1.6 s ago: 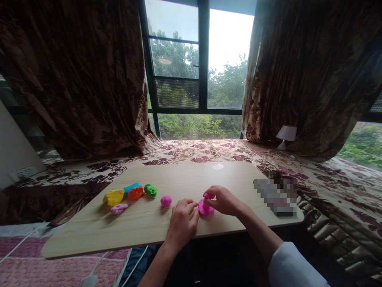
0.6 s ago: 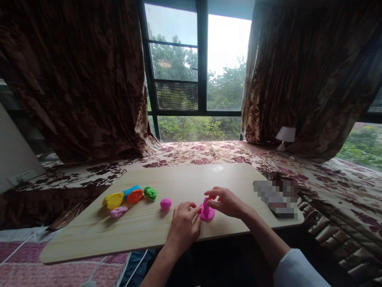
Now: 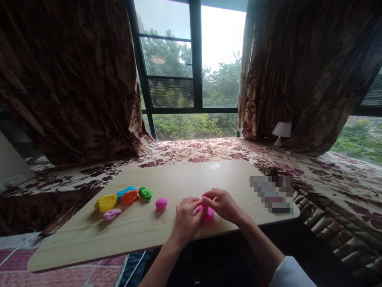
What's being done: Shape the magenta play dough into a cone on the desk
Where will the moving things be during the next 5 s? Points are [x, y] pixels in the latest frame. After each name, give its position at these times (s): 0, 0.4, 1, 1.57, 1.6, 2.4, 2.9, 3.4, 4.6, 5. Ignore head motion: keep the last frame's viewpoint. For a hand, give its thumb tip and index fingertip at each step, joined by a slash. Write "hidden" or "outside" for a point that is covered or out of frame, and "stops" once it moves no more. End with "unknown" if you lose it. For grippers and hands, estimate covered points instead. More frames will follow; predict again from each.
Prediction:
magenta play dough cone with flat base: [206, 210] [210, 227] [204, 229] [200, 210] [199, 210] [189, 224] [196, 224] [198, 224] [200, 222] [202, 221]
left hand: [208, 206]/[209, 203] [206, 224]/[209, 218] [207, 230]/[210, 219] [191, 225]/[197, 222] [192, 225]/[198, 222] unknown
right hand: [206, 198]/[203, 199] [211, 211]/[205, 206] [214, 224]/[210, 211] [214, 225]/[216, 219] [213, 226]/[214, 220] [203, 239]/[193, 223] [207, 231]/[199, 216] [208, 233]/[201, 218] [205, 231]/[200, 218] [206, 230]/[200, 217]

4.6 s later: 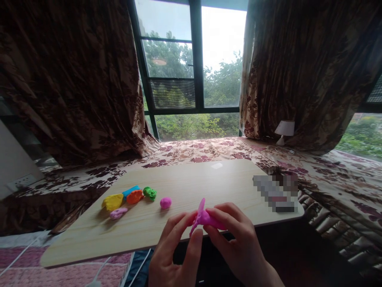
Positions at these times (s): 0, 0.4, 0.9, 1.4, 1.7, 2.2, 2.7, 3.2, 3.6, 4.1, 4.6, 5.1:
magenta play dough cone with flat base: [205, 218] [207, 218] [205, 226] [211, 222] [208, 223] [204, 225] [205, 226] [203, 226] [203, 227] [206, 225] stops
left hand: [200, 228]/[199, 214] [201, 230]/[199, 217] [200, 227]/[201, 215] [207, 236]/[208, 218] [199, 233]/[203, 217] [201, 235]/[201, 213] [202, 235]/[204, 213] [201, 236]/[203, 214] [200, 233]/[203, 214] [198, 228]/[201, 213] [201, 231]/[205, 218] [202, 233]/[207, 216]
right hand: [210, 227]/[205, 215] [211, 226]/[205, 213] [210, 233]/[202, 220] [212, 230]/[207, 219] [212, 235]/[207, 214] [210, 234]/[204, 216] [210, 235]/[202, 218] [210, 237]/[201, 220] [211, 235]/[201, 221] [210, 234]/[202, 218] [211, 233]/[204, 220] [211, 231]/[205, 215]

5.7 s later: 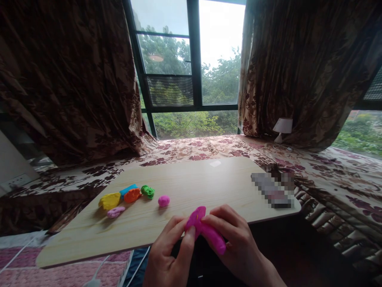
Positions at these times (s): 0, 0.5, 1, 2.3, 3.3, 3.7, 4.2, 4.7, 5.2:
magenta play dough cone with flat base: [203, 228] [197, 223] [198, 223] [200, 237] [204, 239] [207, 240] [202, 226] stops
left hand: [196, 228]/[202, 216] [192, 224]/[195, 211] [192, 223]/[193, 208] [199, 225]/[203, 214] [201, 228]/[203, 217] [202, 227]/[205, 220] [199, 220]/[196, 210] [202, 222]/[205, 213] [203, 223]/[204, 211]
right hand: [208, 233]/[199, 222] [210, 237]/[201, 226] [208, 235]/[200, 221] [201, 232]/[196, 222] [204, 230]/[199, 226] [210, 213]/[201, 217] [210, 208]/[203, 207] [208, 212]/[202, 207] [202, 217]/[198, 213]

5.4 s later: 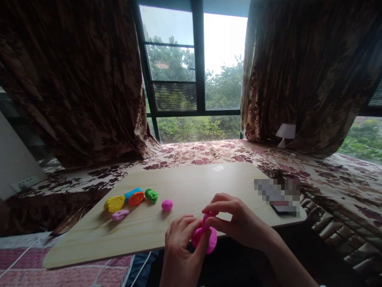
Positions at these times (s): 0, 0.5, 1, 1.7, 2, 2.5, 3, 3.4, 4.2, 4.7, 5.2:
magenta play dough cone with flat base: [206, 234] [204, 238] [206, 239] [206, 243] [205, 244] [207, 236] [210, 239] [210, 235] [208, 247] [205, 249] [204, 251]
left hand: [209, 230]/[209, 223] [210, 232]/[206, 227] [207, 231]/[209, 221] [207, 233]/[204, 221] [206, 235]/[203, 224] [202, 232]/[198, 222] [206, 233]/[203, 224] [204, 229]/[203, 220] [201, 234]/[201, 226] [203, 231]/[202, 224] [205, 232]/[208, 224]
right hand: [208, 225]/[202, 216] [205, 223]/[204, 222] [214, 236]/[209, 229] [210, 239]/[209, 239] [208, 238]/[205, 237] [206, 240]/[203, 230] [207, 237]/[204, 235] [205, 236]/[203, 234] [208, 255]/[203, 242] [204, 247]/[201, 234] [203, 244]/[201, 242]

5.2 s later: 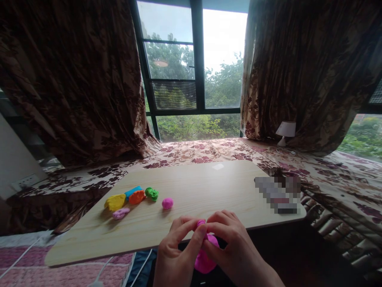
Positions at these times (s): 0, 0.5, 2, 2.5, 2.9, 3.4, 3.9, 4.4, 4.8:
magenta play dough cone with flat base: [205, 248] [213, 235] [216, 250] [218, 254] [215, 245] [212, 237] [205, 207] [207, 207] [208, 206]
left hand: [206, 229]/[208, 221] [212, 232]/[216, 222] [214, 242]/[223, 236] [214, 246]/[225, 244] [209, 235]/[218, 220] [208, 227]/[213, 220] [187, 216]/[184, 209] [204, 206]/[206, 205] [206, 206]/[207, 207]
right hand: [204, 241]/[202, 239] [214, 226]/[210, 225] [227, 229]/[215, 219] [220, 238]/[216, 241] [218, 241]/[213, 236] [216, 238]/[210, 227] [207, 206]/[206, 208] [217, 204]/[210, 205] [218, 211]/[209, 211]

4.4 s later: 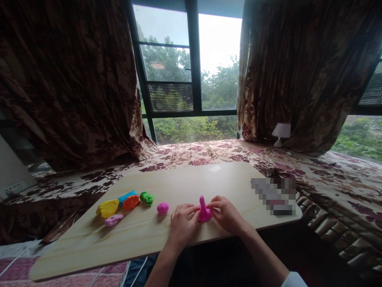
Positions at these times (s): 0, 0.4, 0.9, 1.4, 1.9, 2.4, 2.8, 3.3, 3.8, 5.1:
left hand: [200, 211]/[203, 209] [202, 210]/[204, 211] [203, 210]/[204, 209] [202, 210]/[203, 201] [206, 217]/[205, 215] [206, 217]/[205, 215] [205, 216]/[205, 215] [203, 217]/[204, 218] [203, 217]/[203, 222] [199, 206]/[202, 202]
right hand: [213, 208]/[207, 208] [215, 214]/[205, 215] [219, 217]/[210, 214] [219, 220]/[207, 219] [220, 223]/[209, 223] [214, 219]/[208, 220] [209, 210]/[203, 199] [204, 210]/[203, 213] [203, 211]/[203, 217] [207, 206]/[199, 202]

